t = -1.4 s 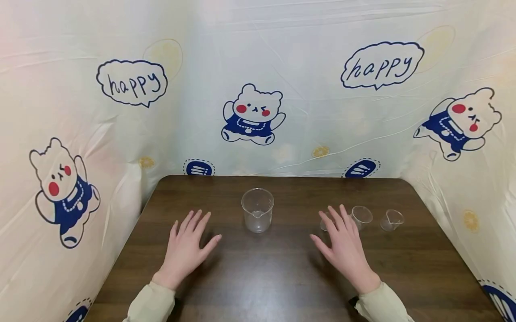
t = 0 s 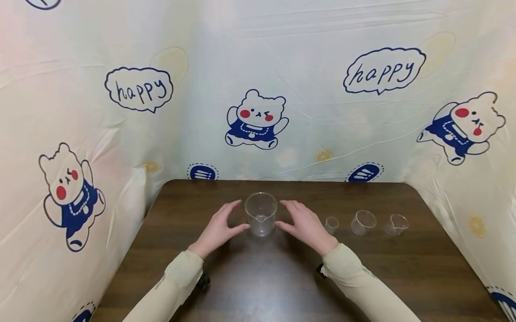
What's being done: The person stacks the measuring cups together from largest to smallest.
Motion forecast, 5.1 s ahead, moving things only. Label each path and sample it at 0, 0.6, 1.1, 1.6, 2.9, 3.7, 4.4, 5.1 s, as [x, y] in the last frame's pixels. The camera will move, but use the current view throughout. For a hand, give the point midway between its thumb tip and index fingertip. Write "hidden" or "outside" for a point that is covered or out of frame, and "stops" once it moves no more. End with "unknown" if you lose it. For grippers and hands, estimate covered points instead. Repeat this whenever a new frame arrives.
large clear measuring cup: [261, 214] [261, 213] [261, 214] [262, 215] [278, 233] [290, 245] stops
left hand: [238, 214] [246, 211] [248, 210] [249, 212] [266, 230] [276, 243] stops
right hand: [271, 213] [265, 212] [263, 212] [263, 213] [279, 230] [291, 244] stops

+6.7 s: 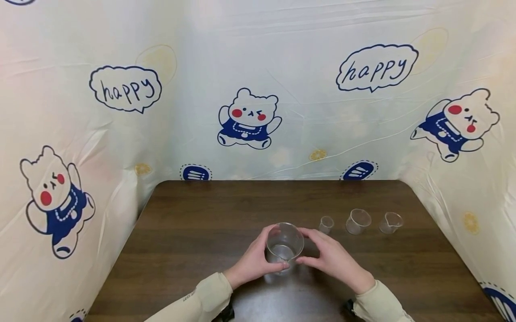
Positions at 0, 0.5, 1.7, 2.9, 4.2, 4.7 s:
right hand: [290, 246] [311, 234] [348, 216] [350, 219] stops

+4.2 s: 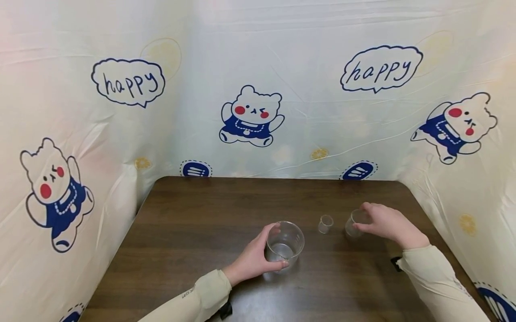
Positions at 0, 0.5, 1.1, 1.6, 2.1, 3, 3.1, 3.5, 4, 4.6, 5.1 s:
medium clear measuring cup: [356, 223] [353, 223] [348, 224] [339, 223] [322, 220] [307, 223] [305, 224] [297, 230] [290, 234] [287, 238] [285, 240]
right hand: [351, 221] [348, 221] [341, 223] [332, 221] [316, 219] [299, 223] [297, 224] [289, 227] [284, 232] [279, 236] [277, 239]

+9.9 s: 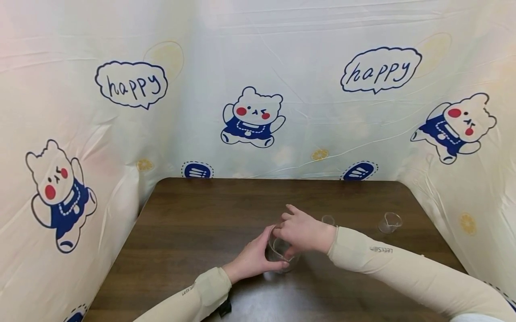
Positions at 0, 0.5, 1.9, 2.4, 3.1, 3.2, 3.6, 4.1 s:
right hand: [275, 248] [275, 244] [306, 228] [322, 227] [339, 226] [343, 226] [355, 226] [375, 223]

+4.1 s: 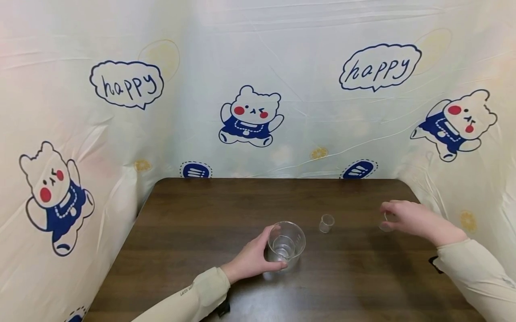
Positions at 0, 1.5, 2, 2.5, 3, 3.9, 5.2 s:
small clear measuring cup: [389, 222] [389, 222] [387, 221] [387, 221] [386, 220] [380, 225] [364, 229]
right hand: [375, 222] [384, 220] [384, 219] [384, 219] [384, 219] [376, 223] [359, 231]

